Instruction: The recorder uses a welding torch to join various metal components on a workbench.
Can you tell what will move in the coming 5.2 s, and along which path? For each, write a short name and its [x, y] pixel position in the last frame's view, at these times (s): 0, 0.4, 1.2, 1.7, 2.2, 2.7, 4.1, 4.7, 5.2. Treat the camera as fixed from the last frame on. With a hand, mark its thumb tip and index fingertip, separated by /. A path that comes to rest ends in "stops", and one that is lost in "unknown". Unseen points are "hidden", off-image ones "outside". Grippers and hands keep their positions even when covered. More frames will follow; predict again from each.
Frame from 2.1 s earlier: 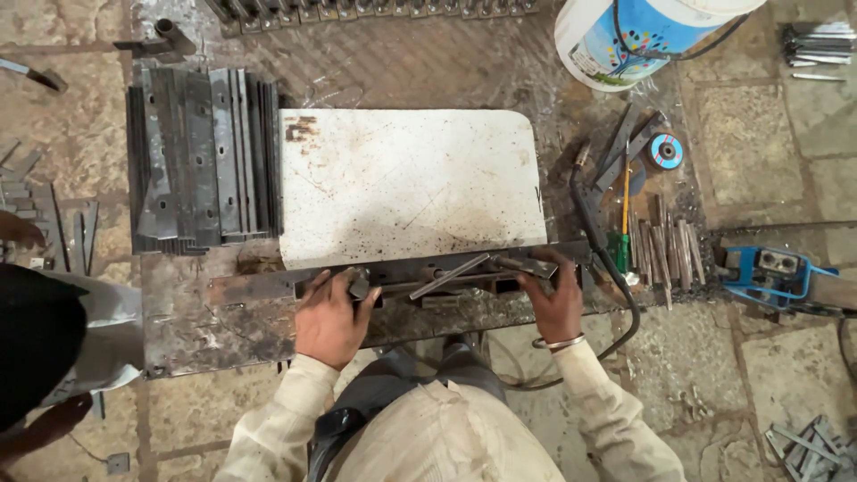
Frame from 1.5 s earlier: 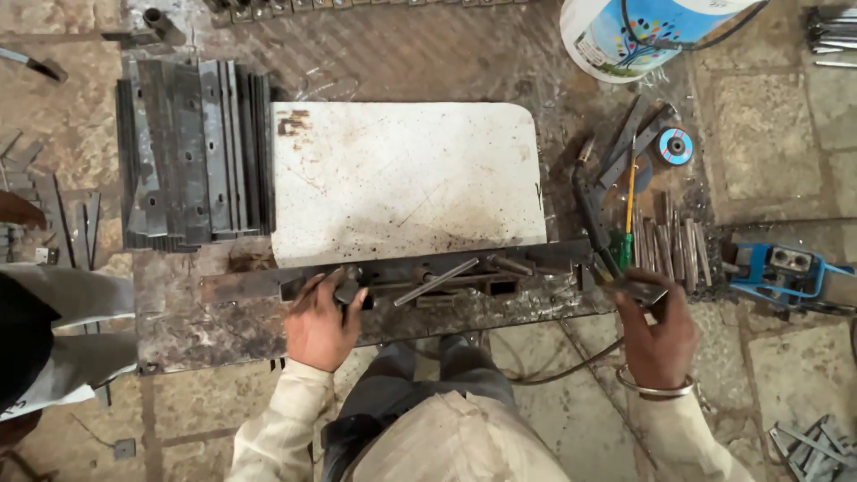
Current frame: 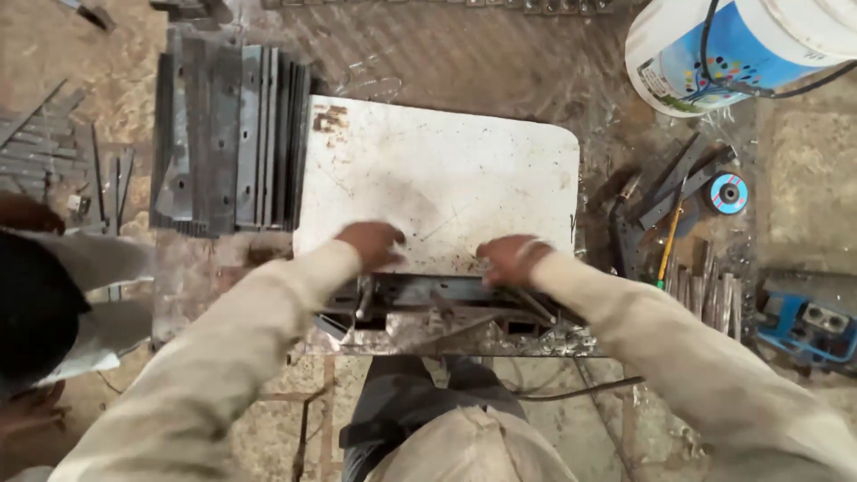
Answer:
welded bracket with two rods: [439, 288] [446, 281] [439, 125] [439, 131] [441, 132] [441, 134] outside hidden hidden
left hand: [397, 258]/[397, 244] [422, 283]/[418, 278] [386, 177]/[362, 191] [372, 214]/[346, 220] [375, 213]/[344, 222] [375, 210]/[361, 214] outside [256, 153]/[254, 153] [287, 163]/[257, 158]
right hand: [489, 281]/[487, 261] [478, 290]/[476, 277] [518, 236]/[516, 200] [521, 258]/[507, 214] [521, 252]/[509, 211] [498, 222]/[513, 219] outside [612, 244]/[615, 219] [609, 324]/[617, 295]

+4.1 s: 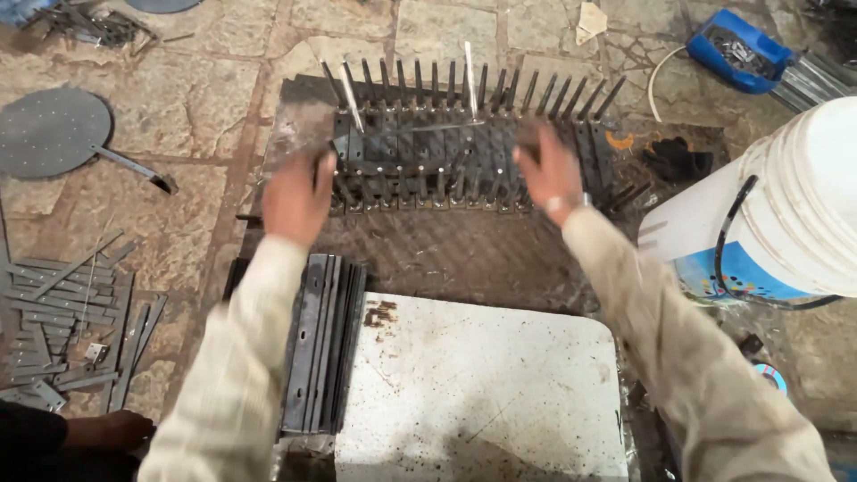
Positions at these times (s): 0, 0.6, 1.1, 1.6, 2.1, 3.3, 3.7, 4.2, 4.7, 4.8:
flat steel plate with holes: hidden hidden [306, 307] [317, 309] [326, 316] [514, 453] [507, 480] outside stops
left hand: [329, 161]/[320, 155] [315, 391]/[309, 380] [328, 363]/[300, 358] [334, 358]/[309, 364] [344, 361]/[315, 358] [440, 459]/[429, 449] [428, 471]/[425, 461] outside/[434, 466] [433, 480]/[433, 473] outside/[432, 473]
right hand: [518, 155]/[530, 125] outside/[672, 447] outside outside outside [601, 446]/[600, 444] [579, 480]/[581, 474] stops

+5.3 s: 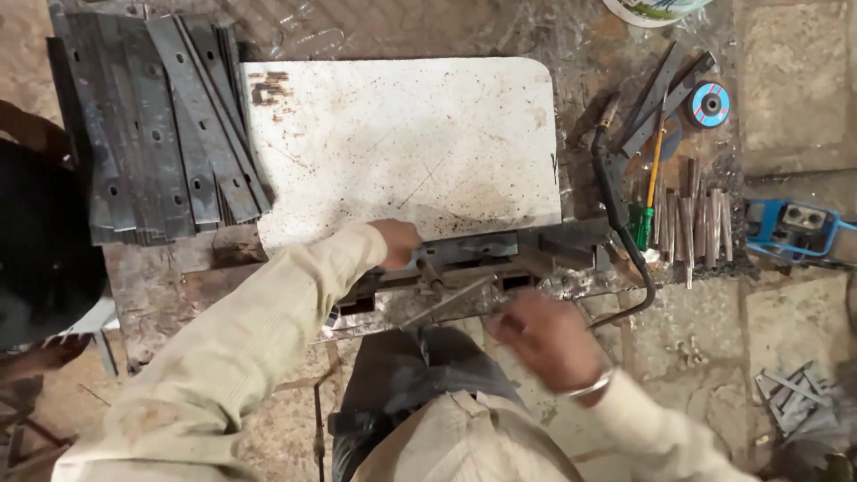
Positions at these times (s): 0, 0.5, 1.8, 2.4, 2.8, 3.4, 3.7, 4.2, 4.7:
jig clamp with T-handle: [447, 301] [436, 285] [470, 283] [467, 285] [465, 286] [426, 309] [414, 305] [411, 302] [414, 294]
left hand: [396, 254]/[404, 255] [401, 247]/[412, 243] [414, 243]/[416, 240] [413, 243]/[414, 241] [414, 242]/[415, 241] [419, 243]/[417, 238] [419, 247]/[414, 240] stops
right hand: [492, 321]/[496, 314] [423, 301]/[471, 279] [409, 284]/[445, 272] [398, 270]/[444, 254] [417, 312]/[439, 298] [417, 440]/[428, 357] [434, 320]/[423, 274] [445, 327]/[393, 295] [403, 316]/[442, 308]

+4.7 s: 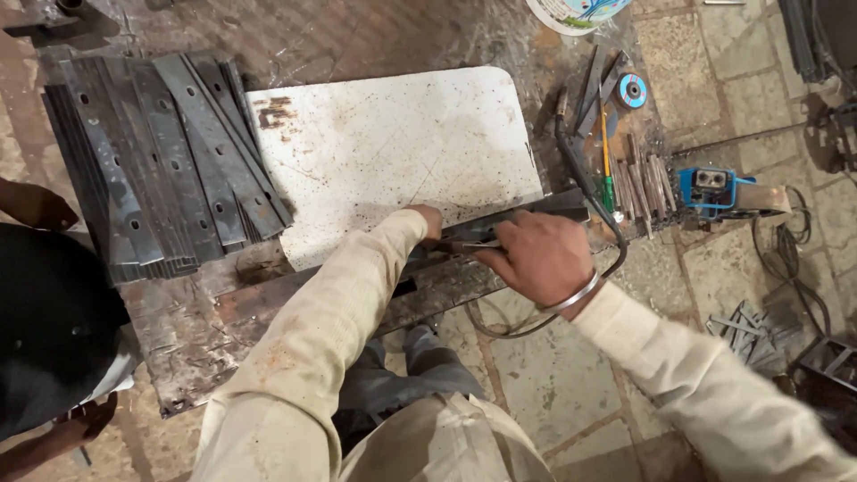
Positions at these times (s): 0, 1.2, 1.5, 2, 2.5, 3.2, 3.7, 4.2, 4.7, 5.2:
short angle iron piece: hidden hidden hidden hidden hidden [558, 246] [558, 246] [558, 246] [561, 250] [619, 248]
jig clamp with T-handle: [479, 245] [499, 252] [509, 248] stops
short steel rod: hidden hidden hidden hidden [597, 185] [590, 193] [531, 227] stops
left hand: [432, 241]/[426, 236] [434, 232]/[442, 216] [415, 194]/[413, 176] [408, 306]/[386, 294] [494, 329]/[477, 318] [561, 238]/[547, 213] [547, 237]/[533, 223] [547, 232]/[522, 220] [551, 237]/[521, 218] [552, 241]/[524, 216]
right hand: [475, 265]/[507, 251] [514, 266]/[539, 249] [595, 277]/[596, 277] [613, 204]/[619, 205] [600, 200]/[607, 204] [647, 205]/[648, 194] [565, 235]/[566, 225] [589, 237]/[586, 228] [563, 252]/[553, 241] [613, 263]/[613, 236]

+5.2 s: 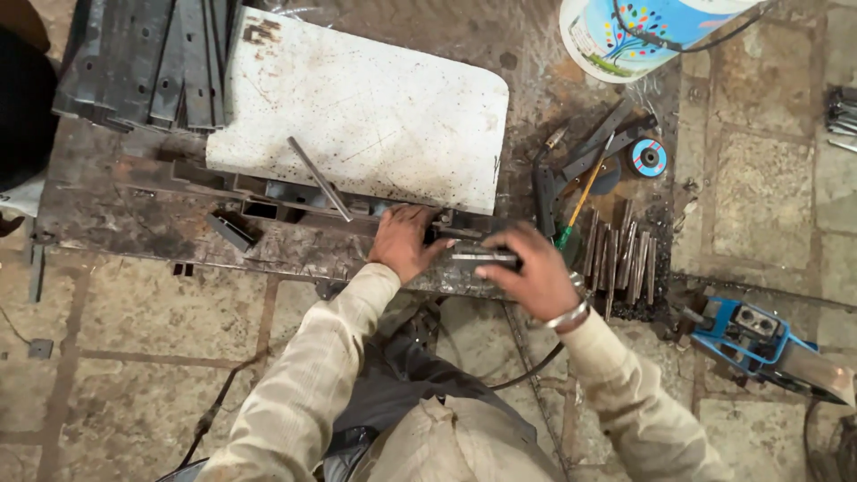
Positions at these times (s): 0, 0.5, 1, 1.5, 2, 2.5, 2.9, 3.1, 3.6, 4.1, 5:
short angle iron piece: [482, 256] [435, 225] [444, 219] [458, 212] stops
black welding torch: [545, 205] [545, 205] [545, 205] [544, 203] [585, 264] [472, 316] [469, 300] [462, 304] stops
right hand: [477, 276]/[490, 246] [446, 234]/[444, 208] [463, 220]/[473, 195] [528, 209]/[566, 183] [567, 281]/[587, 269] [470, 333]/[479, 327] [469, 312]/[473, 334] [461, 315]/[465, 332] [459, 306]/[459, 326] stops

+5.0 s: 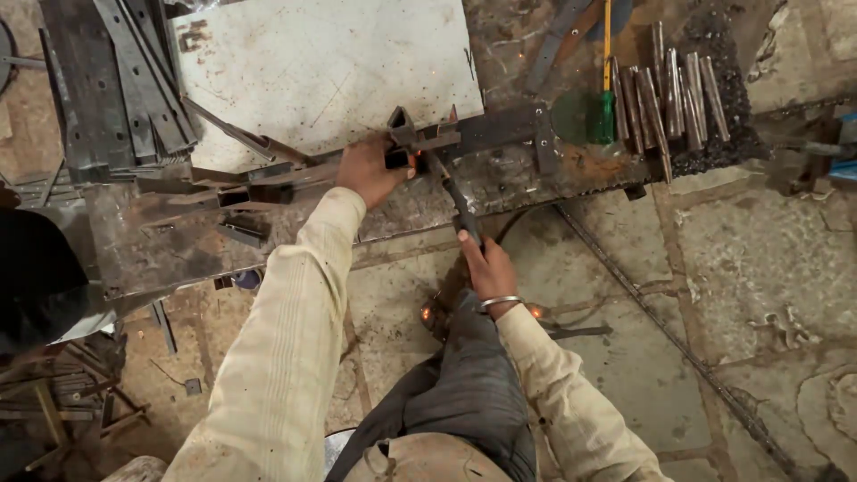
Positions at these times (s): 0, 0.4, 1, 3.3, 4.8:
black welding torch: [469, 225] [465, 224] [462, 228] hidden [301, 47]
left hand: [412, 174]/[397, 146] [413, 173]/[395, 147] [414, 173]/[407, 149] [470, 183]/[466, 179] [395, 118]/[405, 138]

